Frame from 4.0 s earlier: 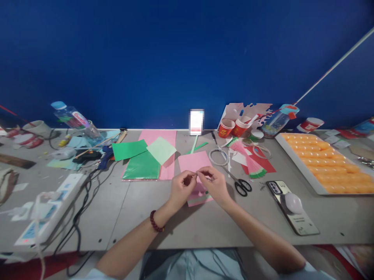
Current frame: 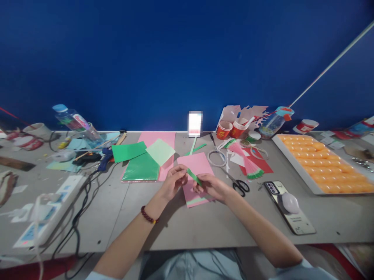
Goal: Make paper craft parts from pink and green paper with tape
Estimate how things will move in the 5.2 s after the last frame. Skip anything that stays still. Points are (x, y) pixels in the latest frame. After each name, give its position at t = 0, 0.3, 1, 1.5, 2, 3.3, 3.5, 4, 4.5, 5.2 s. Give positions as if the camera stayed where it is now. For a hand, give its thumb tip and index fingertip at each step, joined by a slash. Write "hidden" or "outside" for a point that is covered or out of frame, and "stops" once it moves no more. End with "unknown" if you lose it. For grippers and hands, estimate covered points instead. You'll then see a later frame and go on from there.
green paper strip: (194, 177) (195, 177) (192, 170) (195, 170) (197, 173) (207, 168) (206, 168) (204, 166) (208, 170) (208, 176)
left hand: (186, 171)/(186, 173) (186, 171)/(186, 172) (185, 165)/(187, 166) (188, 166)/(185, 168) (193, 175)/(193, 176) (200, 179)/(197, 174) (201, 177)/(198, 172) (198, 181)/(195, 176) (193, 166)/(196, 174) (201, 185)/(197, 180)
right hand: (197, 176)/(194, 186) (197, 176)/(194, 188) (200, 172)/(195, 175) (200, 172)/(195, 170) (199, 175)/(196, 171) (218, 158)/(220, 156) (217, 159)/(218, 157) (219, 157)/(220, 157) (224, 162)/(224, 162) (224, 169)/(224, 168)

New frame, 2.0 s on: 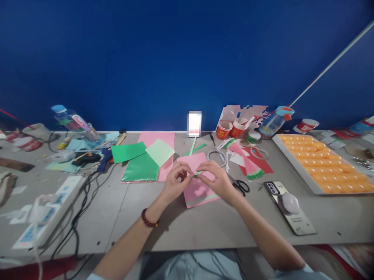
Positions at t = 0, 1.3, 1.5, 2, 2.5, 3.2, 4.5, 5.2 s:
green paper strip: (197, 173) (207, 168) (206, 169) (203, 167) (208, 170) (207, 177) (215, 197) (208, 198)
left hand: (193, 175)/(192, 176) (200, 179)/(197, 175) (200, 178)/(198, 173) (198, 181)/(195, 176) (192, 167)/(196, 175) (201, 186)/(197, 181) (196, 204)/(199, 192) (196, 200)/(197, 192)
right hand: (199, 175)/(196, 171) (218, 158)/(219, 156) (216, 159)/(218, 157) (219, 158)/(219, 157) (223, 163)/(224, 162) (223, 169)/(224, 168) (221, 197)/(215, 191) (220, 195)/(220, 196)

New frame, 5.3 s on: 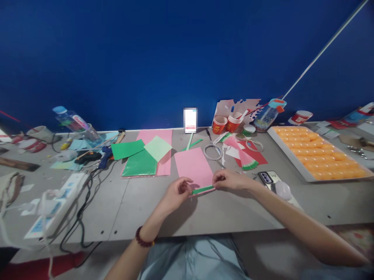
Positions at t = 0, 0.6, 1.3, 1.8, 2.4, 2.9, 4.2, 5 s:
right hand: (215, 186)/(215, 187) (218, 185)/(208, 179) (218, 184)/(210, 179) (219, 184)/(212, 180) (219, 184)/(213, 182) stops

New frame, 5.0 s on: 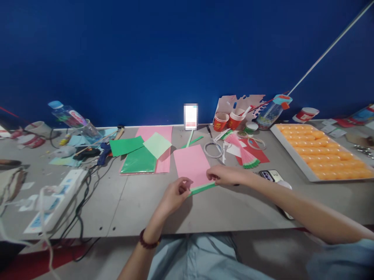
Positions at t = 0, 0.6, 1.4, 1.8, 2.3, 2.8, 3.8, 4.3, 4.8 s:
left hand: (190, 192)/(192, 183) (190, 192)/(192, 183) (190, 192)/(192, 183) (189, 191)/(192, 183) (189, 191)/(192, 183) (188, 190)/(192, 182) (187, 188)/(190, 177) (188, 187)/(188, 173) (186, 189)/(188, 174)
right hand: (218, 183)/(213, 182) (218, 183)/(213, 182) (216, 181)/(215, 178) (216, 181)/(216, 184) (220, 189)/(214, 189) (220, 197)/(213, 188) stops

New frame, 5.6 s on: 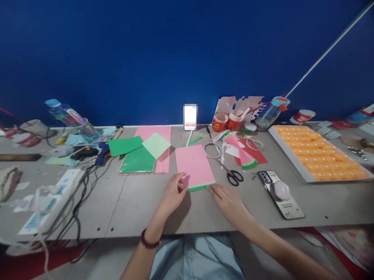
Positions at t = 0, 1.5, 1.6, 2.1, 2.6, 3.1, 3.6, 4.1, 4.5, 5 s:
right hand: (220, 197)/(209, 187) (214, 198)/(204, 187) (214, 198)/(204, 187) (214, 199)/(202, 188) (211, 198)/(200, 189) (212, 198)/(199, 189) (208, 198)/(198, 189) (207, 199)/(196, 190) (204, 200)/(194, 191) (201, 200)/(194, 191)

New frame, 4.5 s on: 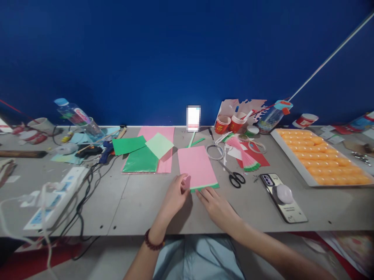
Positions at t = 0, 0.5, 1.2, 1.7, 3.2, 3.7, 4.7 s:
green paper strip: (205, 188) (205, 188) (205, 189) (205, 189) (203, 188) (202, 189) (174, 216)
pink paper sheet with pale green stripe: (198, 168) (198, 168) (198, 168) (198, 168) (198, 168) (197, 168) (198, 205)
left hand: (186, 190)/(189, 176) (186, 190)/(189, 176) (186, 190)/(190, 176) (184, 190)/(188, 175) (191, 210)/(195, 192) (190, 205)/(194, 191) (187, 243)/(193, 237)
right hand: (206, 201)/(196, 192) (203, 201)/(196, 192) (202, 200)/(193, 191) (202, 201)/(193, 191) (222, 197)/(216, 187) (219, 198)/(209, 187) (206, 209)/(196, 205)

